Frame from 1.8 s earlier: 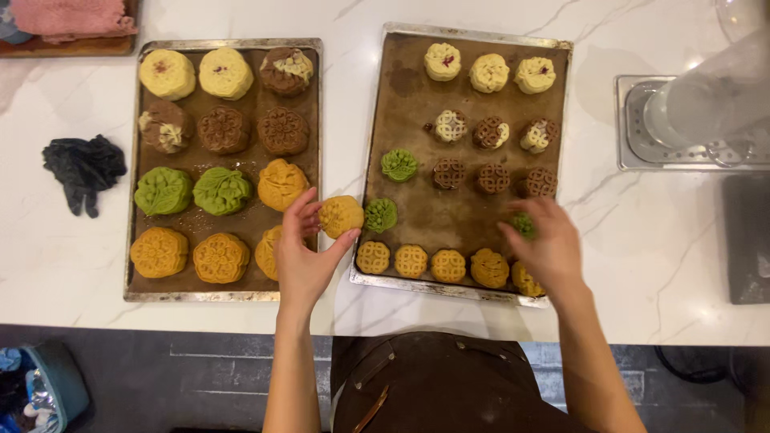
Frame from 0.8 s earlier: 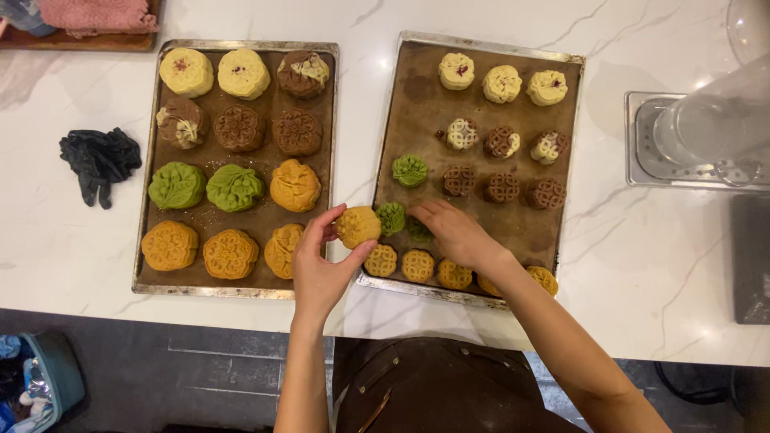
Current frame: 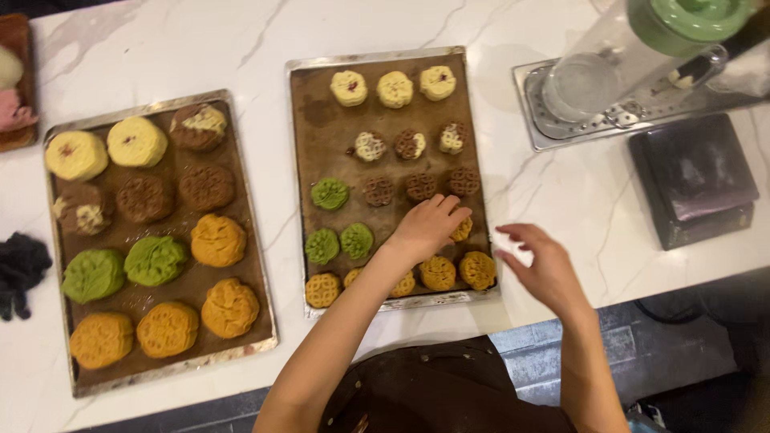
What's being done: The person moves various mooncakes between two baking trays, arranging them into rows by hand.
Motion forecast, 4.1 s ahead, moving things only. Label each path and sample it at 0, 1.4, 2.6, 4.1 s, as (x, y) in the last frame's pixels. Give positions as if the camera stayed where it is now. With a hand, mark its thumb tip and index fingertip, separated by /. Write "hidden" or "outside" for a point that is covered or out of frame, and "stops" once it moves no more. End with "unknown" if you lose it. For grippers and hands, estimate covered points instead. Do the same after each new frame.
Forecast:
small green mooncake: (330, 194) (327, 188) (397, 229) (392, 234)
small brown mooncake: (378, 190) (378, 190) (378, 190) (321, 201)
small brown mooncake: (420, 185) (420, 185) (420, 185) (379, 194)
left hand: (450, 243)/(468, 211) (347, 196)/(318, 164) (401, 251)/(401, 206) (325, 220)/(325, 184)
right hand: (498, 253)/(499, 230) (490, 263)/(498, 243) (464, 235)/(469, 219) (380, 213)/(374, 175)

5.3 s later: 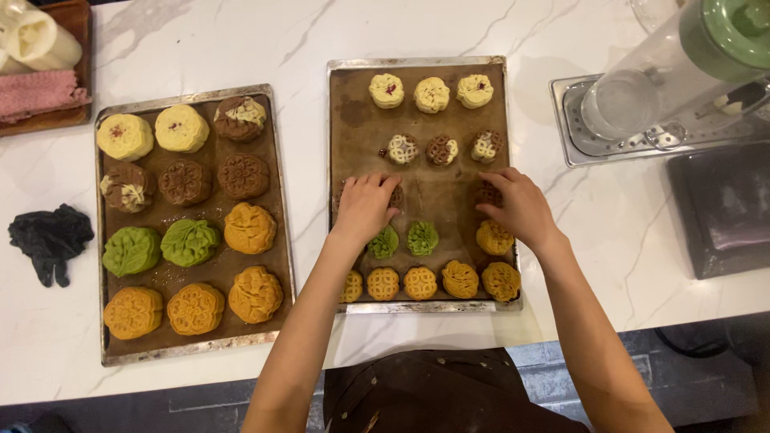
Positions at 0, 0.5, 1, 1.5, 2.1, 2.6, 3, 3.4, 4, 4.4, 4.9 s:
small brown mooncake: (342, 192) (342, 192) (342, 192) (342, 192) (342, 192) (342, 192) (342, 192) (342, 192) (354, 198) (456, 198) (454, 204)
small brown mooncake: (393, 194) (427, 193) (427, 189) (430, 189) (494, 191) (502, 190) (503, 192) (496, 201) stops
small brown mooncake: (488, 192) (454, 206) (455, 218) (456, 235) stops
left hand: (395, 213)/(396, 176) (427, 209)/(430, 171) (427, 208)/(430, 170) (427, 209)/(433, 170) (493, 210)/(498, 173) (499, 207)/(505, 173) (500, 209)/(507, 176) (489, 185)/(491, 160) (365, 208)/(349, 178) (466, 214)/(454, 180) (455, 175)/(440, 150)
right hand: (482, 208)/(482, 174) (449, 223)/(446, 187) (455, 239)/(449, 203) (458, 259)/(448, 209) (495, 243)/(512, 197) (491, 247)/(511, 202) (491, 244)/(511, 201) (503, 253)/(530, 202) (518, 250)/(539, 211) (519, 250)/(535, 213) (525, 242)/(540, 207)

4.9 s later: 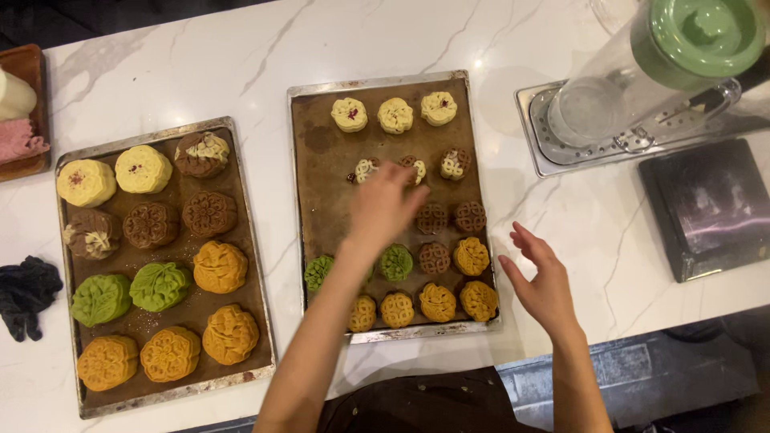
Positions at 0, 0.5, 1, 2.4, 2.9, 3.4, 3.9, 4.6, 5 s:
small brown and cream mooncake: (366, 171) (353, 186) (320, 233) hidden hidden hidden (312, 234) stops
small brown and cream mooncake: (413, 170) (406, 181) (363, 217) (360, 233) (356, 234) stops
small brown and cream mooncake: (455, 164) (455, 164) (455, 164) (392, 214) (388, 226) stops
small cream mooncake: (349, 114) (349, 114) (349, 114) (349, 114) (349, 114) (349, 114) (349, 114) (344, 115) (422, 186)
small cream mooncake: (395, 115) (395, 115) (395, 115) (395, 115) (395, 115) (395, 115) (395, 115) (397, 118) (464, 173)
left hand: (428, 193)/(413, 169) (361, 198)/(354, 162) (329, 249)/(324, 211) (359, 251)/(358, 205) (357, 248)/(358, 201) (360, 247)/(363, 199) (316, 182)/(305, 146) (359, 129)/(339, 97) (427, 206)/(423, 166)
right hand: (501, 257)/(514, 222) (403, 198)/(396, 157) (366, 232)/(353, 202) (393, 227)/(377, 198) (393, 239)/(382, 206) (403, 237)/(395, 200) (397, 207)/(394, 174) (392, 136)/(391, 92) (458, 195)/(455, 150)

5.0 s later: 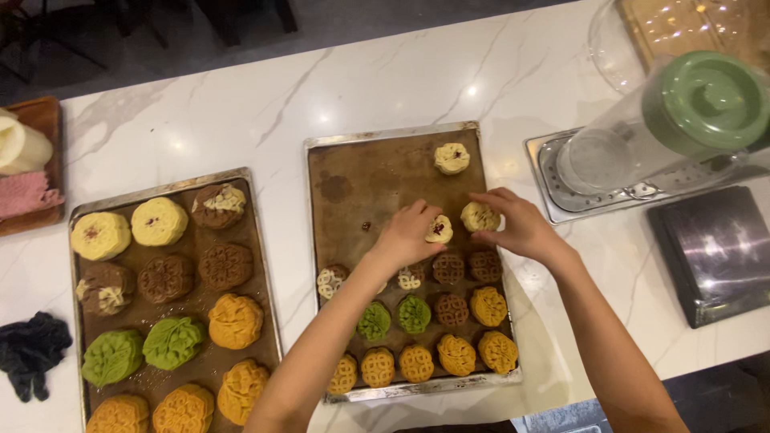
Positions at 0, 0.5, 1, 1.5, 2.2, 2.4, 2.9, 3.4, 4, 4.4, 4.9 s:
small cream mooncake: (451, 158) (451, 158) (451, 158) (451, 158) (444, 156) (405, 203) (396, 237) (399, 234) stops
large orange mooncake: (235, 321) (235, 321) (235, 321) (235, 321) (235, 321) (235, 321) (235, 321) (235, 321) (235, 321) (235, 321) (246, 310)
left hand: (443, 248)/(438, 208) (435, 249)/(445, 207) (431, 248)/(447, 213) (432, 252)/(444, 213) (447, 177)/(446, 136) (405, 223)/(407, 185) (388, 256)/(403, 218) (391, 254)/(406, 209) (170, 373)/(142, 348) outside/(193, 421) outside/(205, 413)
right hand: (475, 238)/(471, 194) (485, 246)/(472, 207) (481, 240)/(475, 204) (483, 242)/(479, 207) (493, 239)/(489, 205) (500, 244)/(498, 210) (475, 262)/(471, 229) (471, 285)/(468, 255) (403, 334)/(397, 307) (236, 349)/(237, 289) (242, 337)/(250, 272)

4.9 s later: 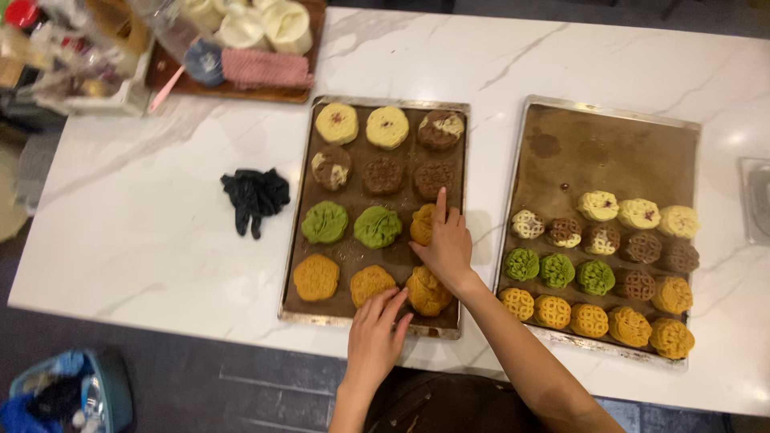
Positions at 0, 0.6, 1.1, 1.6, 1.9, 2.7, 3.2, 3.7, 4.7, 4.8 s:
large orange mooncake: (426, 224) (508, 187) (643, 173) (670, 187) (686, 167) (682, 144) (668, 147) (655, 142) (667, 155) (667, 155)
left hand: (409, 317)/(402, 290) (437, 300)/(437, 272) (526, 137)/(528, 127) (531, 131)/(532, 107) (531, 129)/(531, 110) (542, 134)/(546, 119) (549, 115)/(548, 108) (555, 121)/(561, 104) (452, 323)/(425, 274) (455, 323)/(429, 271)
right hand: (412, 247)/(445, 189) (494, 220)/(507, 159) (623, 203)/(656, 138) (647, 212)/(682, 152) (661, 191)/(697, 133) (659, 163)/(702, 119) (650, 166)/(690, 123) (633, 152)/(690, 127) (516, 322)/(511, 279) (513, 328)/(507, 285)

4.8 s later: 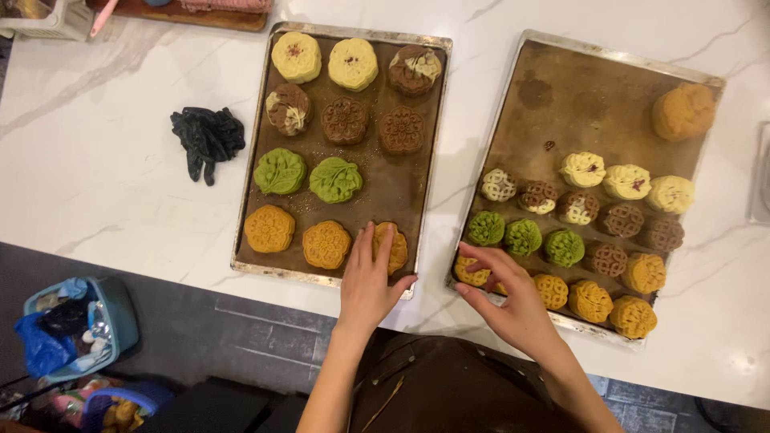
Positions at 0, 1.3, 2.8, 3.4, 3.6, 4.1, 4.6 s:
large orange mooncake: (386, 248) (423, 193) (644, 67) (632, 81) stops
large orange mooncake: (326, 244) (326, 244) (326, 244) (335, 232) (335, 236) (325, 234) (491, 123)
left hand: (413, 278)/(388, 226) (447, 218)/(439, 148) (639, 111)/(667, 37) (356, 254)/(315, 210) (356, 250)/(316, 209) (344, 244)/(307, 208) (504, 145)/(498, 82)
right hand: (460, 290)/(460, 247) (630, 207)/(644, 175) (666, 119)/(756, 62) (490, 240)/(517, 197) (485, 243)/(508, 200) (514, 237)/(542, 200) (546, 225)/(582, 193)

